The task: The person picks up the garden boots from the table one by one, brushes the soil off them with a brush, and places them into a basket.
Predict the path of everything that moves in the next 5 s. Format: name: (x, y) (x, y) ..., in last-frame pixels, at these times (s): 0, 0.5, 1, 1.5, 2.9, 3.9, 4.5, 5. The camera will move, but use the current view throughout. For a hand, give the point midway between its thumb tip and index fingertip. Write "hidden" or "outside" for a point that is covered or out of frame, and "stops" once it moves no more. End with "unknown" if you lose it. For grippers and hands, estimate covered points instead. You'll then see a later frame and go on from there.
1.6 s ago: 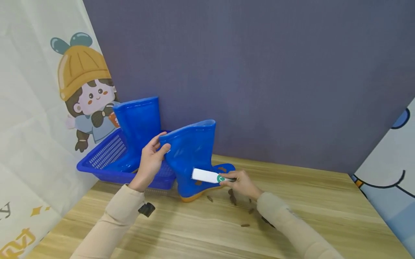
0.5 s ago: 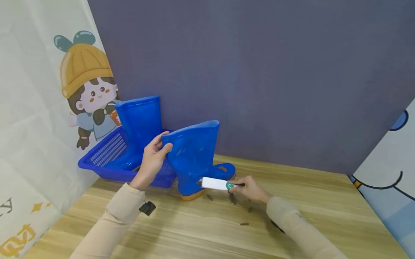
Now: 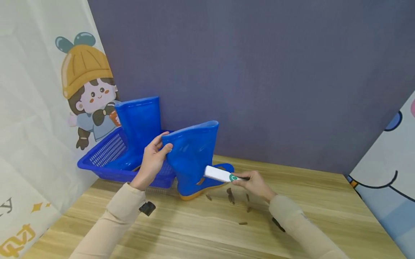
blue rubber boot: (195, 160) (195, 159) (196, 159) (196, 159) (178, 161) stops
white scrubbing brush: (224, 176) (207, 175) (211, 179) (215, 182) (202, 174) (216, 181) (216, 182) (232, 179)
left hand: (170, 136) (172, 137) (172, 136) (172, 136) (143, 140) stops
right hand: (233, 181) (217, 174) (220, 178) (226, 183) (210, 179) (224, 188) (224, 189) (239, 186)

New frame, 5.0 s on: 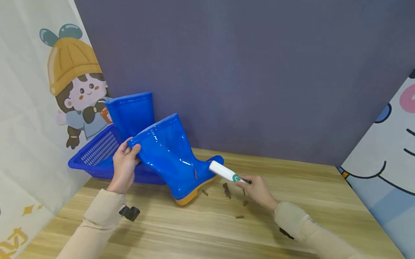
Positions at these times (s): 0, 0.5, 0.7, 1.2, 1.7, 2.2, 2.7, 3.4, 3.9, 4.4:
blue rubber boot: (172, 160) (173, 160) (173, 160) (174, 160) (172, 159) (174, 159) (174, 160) (174, 159) (177, 158) (198, 151)
white scrubbing brush: (228, 174) (212, 176) (226, 176) (213, 174) (224, 171) (232, 174) (221, 174) (221, 171) (229, 170) (254, 171)
left hand: (134, 140) (134, 140) (134, 140) (134, 140) (134, 139) (135, 139) (134, 139) (134, 139) (144, 136) (181, 111)
right hand: (235, 181) (220, 183) (234, 183) (223, 180) (232, 179) (239, 181) (230, 180) (229, 178) (237, 178) (261, 180)

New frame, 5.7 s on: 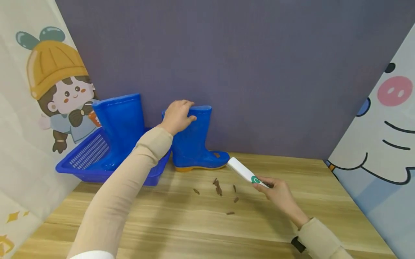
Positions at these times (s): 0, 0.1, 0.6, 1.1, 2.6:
blue rubber boot: (193, 142) (193, 142) (196, 136) (192, 146) (177, 163)
white scrubbing brush: (248, 175) (247, 175) (252, 172) (251, 173) (236, 178)
left hand: (194, 111) (196, 111) (199, 101) (190, 103) (172, 119)
right hand: (257, 182) (256, 181) (261, 179) (260, 180) (245, 185)

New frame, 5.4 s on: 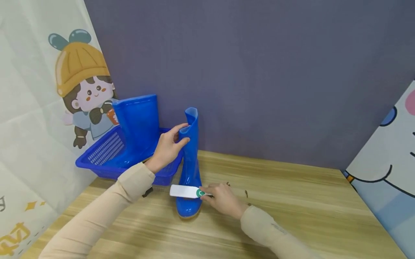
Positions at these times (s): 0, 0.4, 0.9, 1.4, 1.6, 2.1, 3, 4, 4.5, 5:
blue rubber boot: (191, 165) (190, 166) (190, 165) (191, 165) (191, 165) (190, 165) (191, 166) (194, 164) (205, 158) (203, 159)
white scrubbing brush: (191, 192) (201, 197) (211, 199) (207, 190) (197, 191) (219, 197) (226, 194) (240, 195) (251, 197) (243, 196)
left hand: (189, 131) (188, 132) (188, 131) (189, 131) (190, 131) (189, 132) (190, 131) (196, 125) (198, 118) (190, 122)
right hand: (201, 195) (212, 201) (221, 204) (216, 196) (207, 197) (228, 203) (235, 198) (250, 201) (262, 204) (254, 203)

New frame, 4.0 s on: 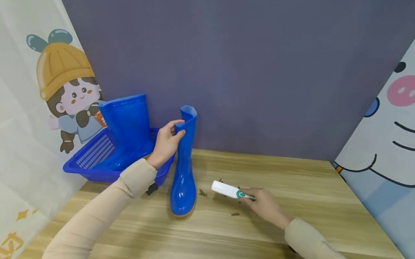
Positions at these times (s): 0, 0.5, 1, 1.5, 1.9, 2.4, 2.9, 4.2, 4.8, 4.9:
blue rubber boot: (184, 163) (196, 157) (194, 158) stops
white scrubbing brush: (232, 191) (243, 193) (235, 192) (228, 179) (217, 131) (206, 129) (204, 131) (215, 131) (208, 139) (208, 140)
right hand: (242, 197) (254, 200) (246, 198) (238, 185) (223, 139) (210, 135) (209, 139) (219, 139) (213, 147) (214, 148)

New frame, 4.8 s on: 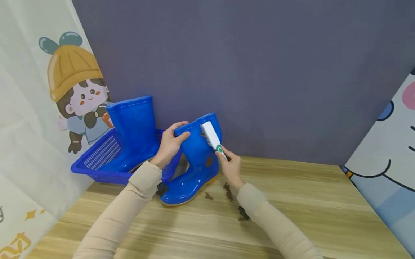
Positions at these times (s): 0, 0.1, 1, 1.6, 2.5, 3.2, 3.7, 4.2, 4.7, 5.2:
white scrubbing brush: (215, 141) (215, 142) (233, 155) (230, 145) (230, 151) (226, 155) (213, 149) (215, 160) (223, 167) (227, 158)
left hand: (189, 127) (189, 127) (187, 126) (187, 126) (186, 124) (185, 138) (181, 137) stops
right hand: (220, 149) (220, 150) (240, 163) (236, 152) (238, 158) (232, 162) (220, 156) (222, 166) (232, 174) (235, 163)

